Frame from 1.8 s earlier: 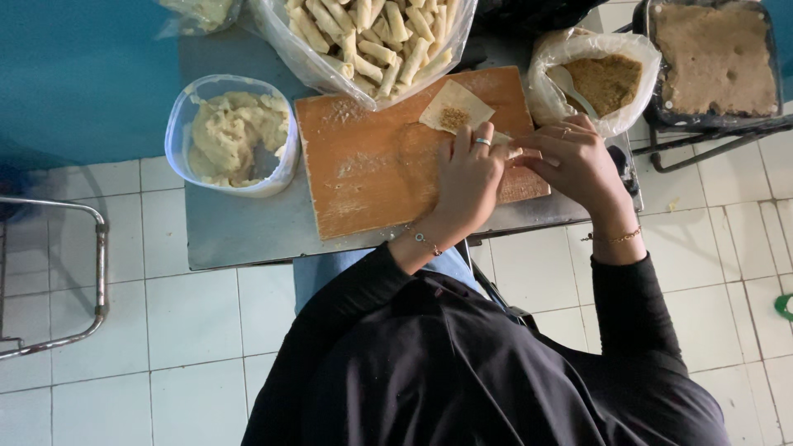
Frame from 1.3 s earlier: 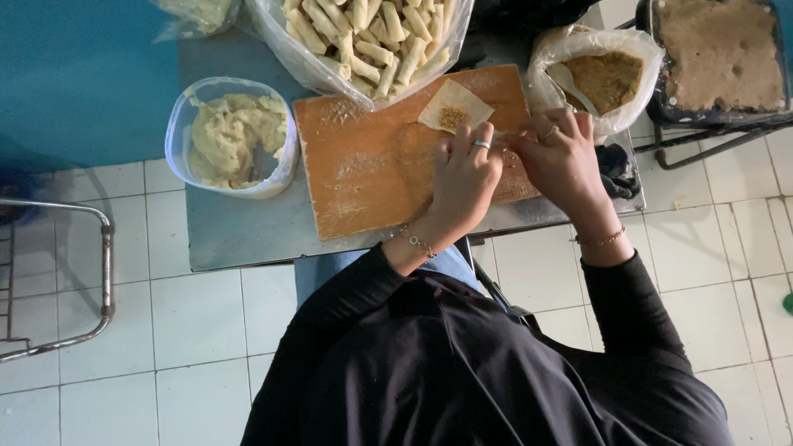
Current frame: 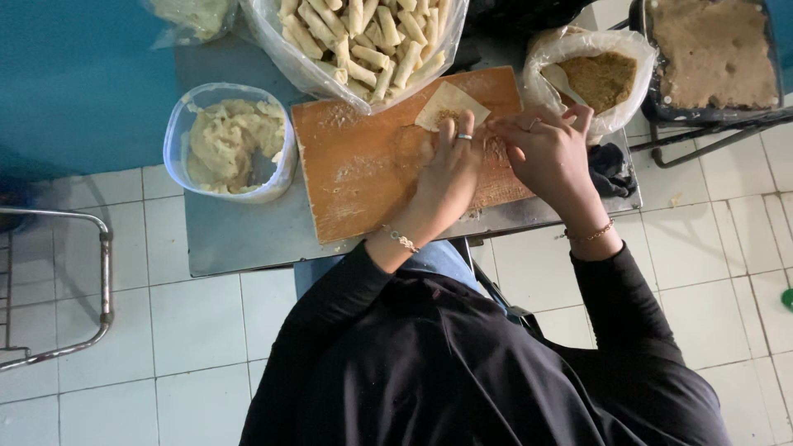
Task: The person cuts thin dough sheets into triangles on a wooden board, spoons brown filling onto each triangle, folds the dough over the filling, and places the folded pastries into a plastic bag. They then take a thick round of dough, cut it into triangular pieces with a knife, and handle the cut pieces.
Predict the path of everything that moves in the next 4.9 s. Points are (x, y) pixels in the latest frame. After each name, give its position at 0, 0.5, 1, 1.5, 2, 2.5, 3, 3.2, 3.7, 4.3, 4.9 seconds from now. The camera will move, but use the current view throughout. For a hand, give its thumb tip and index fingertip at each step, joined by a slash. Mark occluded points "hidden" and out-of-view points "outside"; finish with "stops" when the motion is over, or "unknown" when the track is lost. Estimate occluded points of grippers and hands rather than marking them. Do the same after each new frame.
dough wrapper with brown filling: (450, 107) (450, 107) (450, 107) (451, 117) (460, 117) (462, 125) (460, 122) (457, 111) (456, 110) (452, 106) (451, 113)
left hand: (468, 161)/(479, 121) (417, 152)/(419, 122) (414, 141)/(400, 133) (414, 120)/(414, 116) (435, 123)/(443, 98) (443, 121)/(460, 93) (445, 120)/(447, 120) (439, 124)/(437, 128) (444, 111)/(442, 113) (441, 119)/(438, 119) (440, 107)/(450, 98)
right hand: (506, 137)/(495, 131) (493, 137)/(488, 125) (408, 88)/(393, 45) (475, 125)/(491, 123) (478, 120)/(489, 106) (469, 120)/(481, 75) (476, 128)/(479, 83) (467, 138)/(476, 84) (461, 138)/(459, 85) (462, 115)/(457, 85) (460, 108)/(455, 91)

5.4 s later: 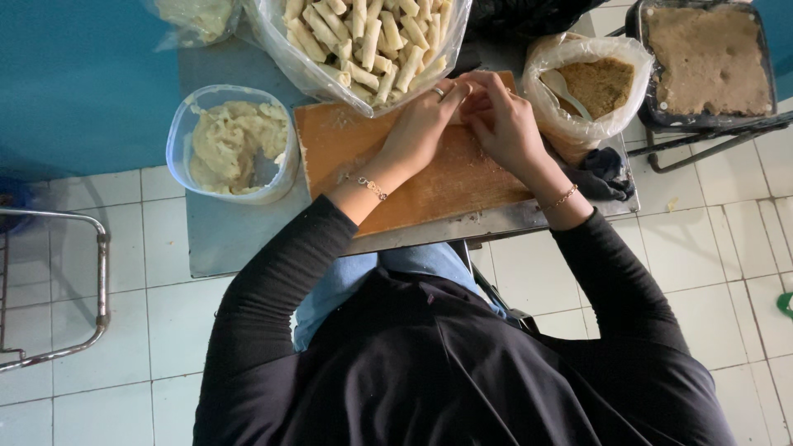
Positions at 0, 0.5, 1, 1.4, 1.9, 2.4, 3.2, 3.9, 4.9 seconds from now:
dough wrapper with brown filling: (458, 111) (456, 113) (455, 102) (450, 100) (452, 102) (451, 97) (440, 85) (441, 86) hidden
left hand: (444, 109)/(470, 80) (445, 108)/(470, 74) (441, 112)/(443, 89) (433, 114)/(438, 106) (433, 123)/(431, 126) (432, 128)/(431, 126) (423, 133)/(427, 105) (286, 223)/(289, 207) (278, 237)/(282, 225)
right hand: (470, 116)/(467, 78) (469, 116)/(468, 68) (462, 126)/(464, 108) (459, 115)/(463, 106) (463, 107)/(462, 100) (459, 107)/(455, 103) (451, 102)/(451, 82) (438, 89)/(437, 81) (429, 82)/(411, 52)

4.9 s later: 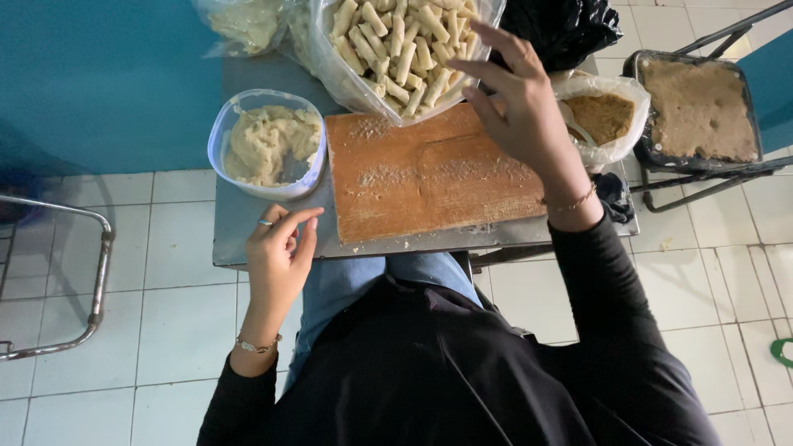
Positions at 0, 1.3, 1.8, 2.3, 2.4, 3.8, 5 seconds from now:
black plastic bag: (560, 30) hidden (561, 8) outside outside (574, 13) (566, 15)
left hand: (313, 221)/(319, 210) (514, 114)/(504, 108) outside outside (488, 2)/outside (502, 79)/(508, 41) (509, 53)/(501, 45)

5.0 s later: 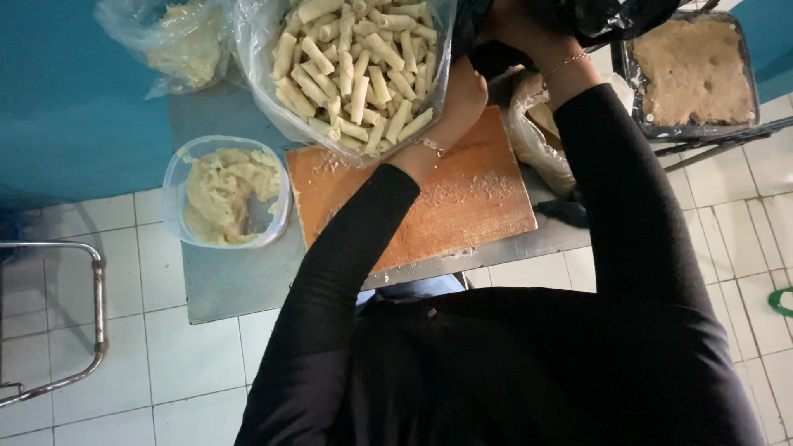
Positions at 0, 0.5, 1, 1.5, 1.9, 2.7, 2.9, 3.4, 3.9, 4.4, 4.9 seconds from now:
black plastic bag: (539, 25) (540, 24) (548, 24) (541, 43) (538, 50) (521, 44) (521, 38) (498, 113) stops
round stack of yellowish dough sheets: hidden hidden hidden hidden hidden hidden hidden (516, 60) (431, 218) (421, 254) (445, 284)
left hand: (478, 65)/(469, 55) (476, 63)/(473, 65) (507, 76)/(514, 30) (472, 4)/(474, 16) (461, 98)/(459, 76) (469, 102)/(466, 81) (493, 67)/(487, 58) (502, 75)/(480, 71) (443, 276)/(417, 250) (393, 277)/(389, 257) (443, 336)/(415, 304)
right hand: (468, 37)/(473, 11) (475, 32)/(475, 11) (492, 75)/(489, 55) (518, 113)/(510, 108) (487, 50)/(482, 38) (495, 10)/(489, 15) (504, 12)/(503, 16) (519, 92)/(512, 85) (466, 298)/(466, 252) (424, 314)/(424, 269) (456, 325)/(460, 285)

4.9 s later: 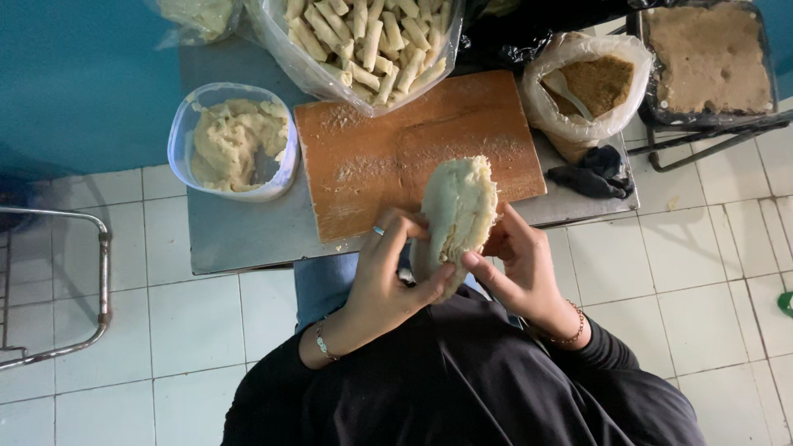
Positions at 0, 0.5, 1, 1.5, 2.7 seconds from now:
round stack of yellowish dough sheets: (456, 217) (447, 215) (449, 210) (419, 212) (334, 190)
left hand: (452, 268)/(425, 235) (439, 248)/(411, 239) (438, 242)/(414, 234) (410, 243)/(380, 233) (261, 190)/(283, 162)
right hand: (465, 259)/(471, 225) (453, 253)/(453, 250) (448, 256)/(448, 232) (437, 248)/(439, 231) (564, 199)/(530, 161)

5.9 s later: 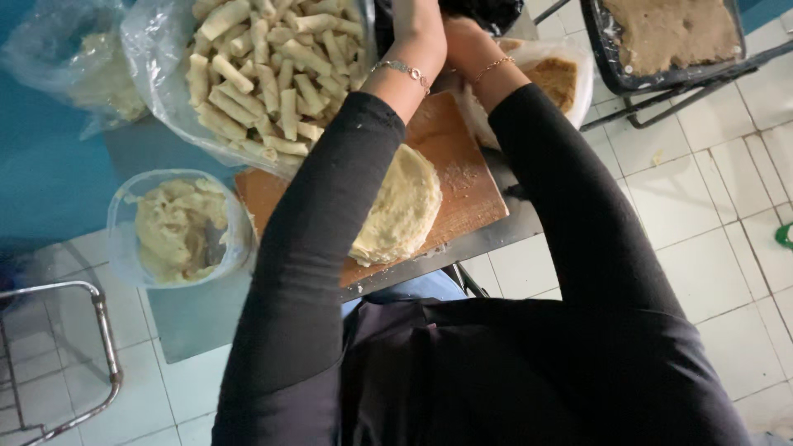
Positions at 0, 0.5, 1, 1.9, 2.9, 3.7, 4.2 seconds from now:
black plastic bag: (471, 11) (459, 13) (418, 100) stops
round stack of yellowish dough sheets: (394, 204) (394, 204) (375, 203) (383, 220) (380, 220) (376, 232) (374, 238)
kitchen knife with dark handle: hidden hidden hidden hidden (476, 217) (389, 251) (385, 254)
right hand: (417, 48)/(419, 41) (434, 55)/(434, 48) (384, 196)/(394, 158) (375, 130)/(362, 114) (529, 270)/(514, 234) (437, 324)/(423, 279) (434, 328)/(416, 278)

